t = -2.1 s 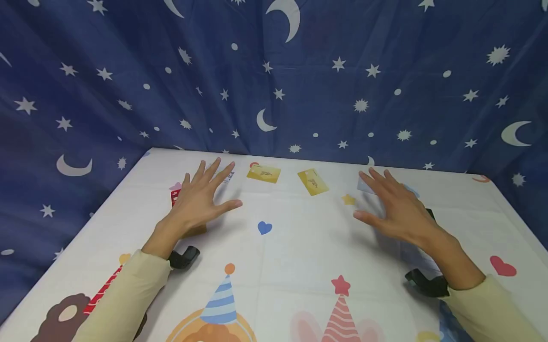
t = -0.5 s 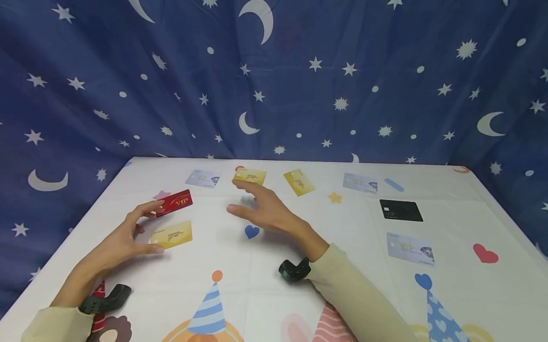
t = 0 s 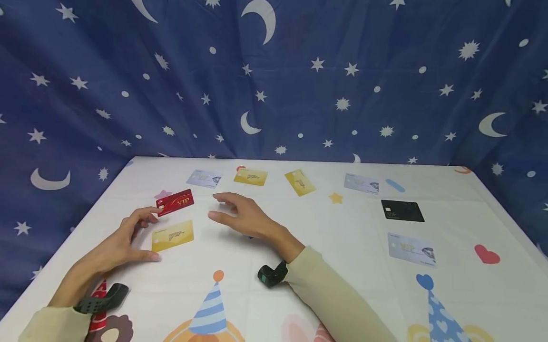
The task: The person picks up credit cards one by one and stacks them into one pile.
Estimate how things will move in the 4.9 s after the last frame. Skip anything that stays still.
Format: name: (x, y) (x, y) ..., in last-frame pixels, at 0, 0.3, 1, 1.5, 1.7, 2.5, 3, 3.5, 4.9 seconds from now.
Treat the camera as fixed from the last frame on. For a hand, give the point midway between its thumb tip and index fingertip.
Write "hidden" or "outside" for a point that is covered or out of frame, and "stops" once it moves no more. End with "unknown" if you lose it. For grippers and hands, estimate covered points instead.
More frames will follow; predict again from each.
right hand: (212, 206) (204, 211) (193, 221) (180, 229) (179, 229) (183, 232) stops

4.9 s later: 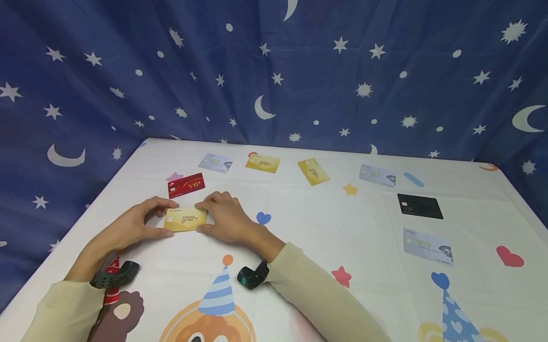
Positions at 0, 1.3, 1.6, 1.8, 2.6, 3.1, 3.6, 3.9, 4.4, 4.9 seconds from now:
gold VIP card: (185, 219) (200, 205) (207, 202) (218, 200) (273, 204) (296, 206) (301, 210) stops
left hand: (175, 220) (187, 205) (194, 201) (204, 200) (255, 205) (275, 208) (281, 213) (282, 214) (284, 215) (286, 211)
right hand: (196, 217) (210, 206) (221, 202) (232, 199) (286, 205) (308, 207) (314, 209) (315, 211) stops

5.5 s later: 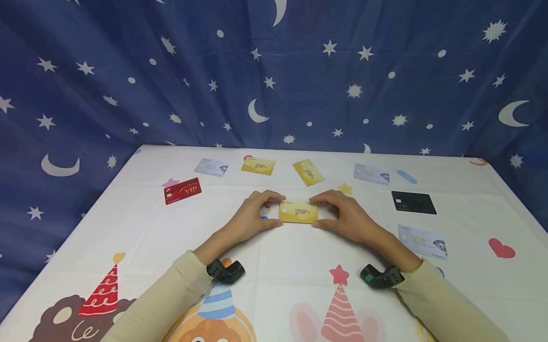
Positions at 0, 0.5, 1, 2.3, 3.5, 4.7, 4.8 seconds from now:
left hand: (282, 211) (282, 211) (282, 211) (256, 196) (171, 190) stops
right hand: (311, 214) (310, 215) (311, 215) (285, 198) (223, 200) (214, 199) (212, 199)

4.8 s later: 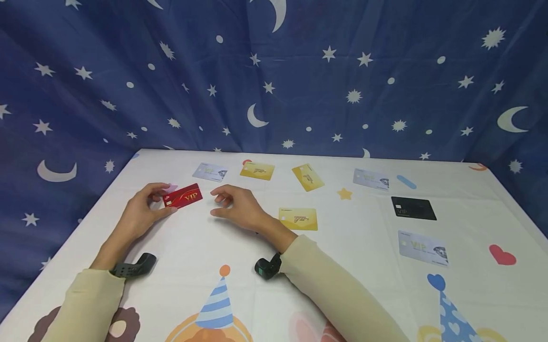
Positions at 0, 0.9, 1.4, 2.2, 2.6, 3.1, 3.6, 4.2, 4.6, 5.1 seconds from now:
red VIP card: (182, 197) (185, 198) (186, 199) (185, 196) (187, 198) (190, 196) (196, 192) (202, 192) (209, 191) (226, 188)
left hand: (169, 197) (172, 198) (175, 199) (175, 197) (175, 198) (176, 196) (179, 193) (184, 194) (190, 193) (206, 190)
right hand: (211, 204) (199, 199) (196, 199) (198, 196) (197, 196) (202, 194) (211, 191) (217, 189) (225, 188) (241, 186)

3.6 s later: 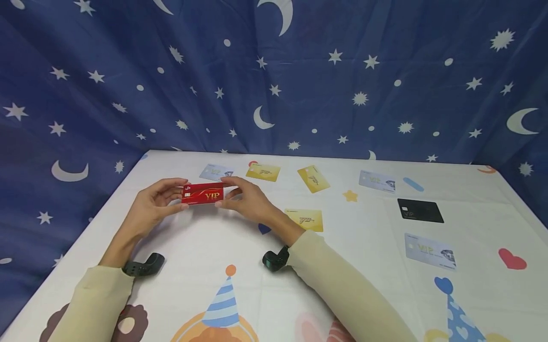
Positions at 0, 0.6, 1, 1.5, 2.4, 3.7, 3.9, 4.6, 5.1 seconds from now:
red VIP card: (203, 193) (209, 192) (216, 191) (232, 189) (269, 197) (302, 215) (302, 217) stops
left hand: (186, 193) (191, 194) (198, 193) (213, 191) (250, 199) (285, 214) (285, 216) (287, 219) (287, 220)
right hand: (217, 192) (224, 190) (231, 189) (247, 186) (283, 197) (316, 216) (317, 218) stops

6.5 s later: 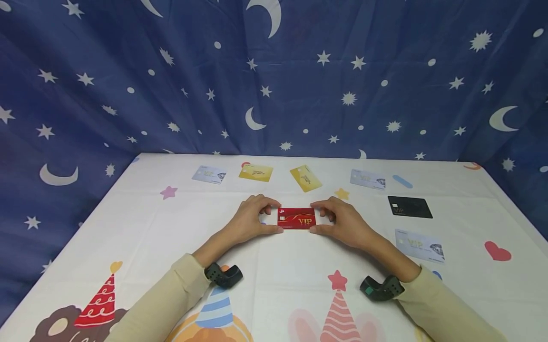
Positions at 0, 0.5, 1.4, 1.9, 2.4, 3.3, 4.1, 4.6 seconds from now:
left hand: (280, 219) (280, 219) (308, 221) (358, 244) (383, 244) (400, 246) stops
right hand: (310, 219) (310, 219) (339, 203) (371, 210) (400, 218) (444, 234) (436, 253) (434, 252)

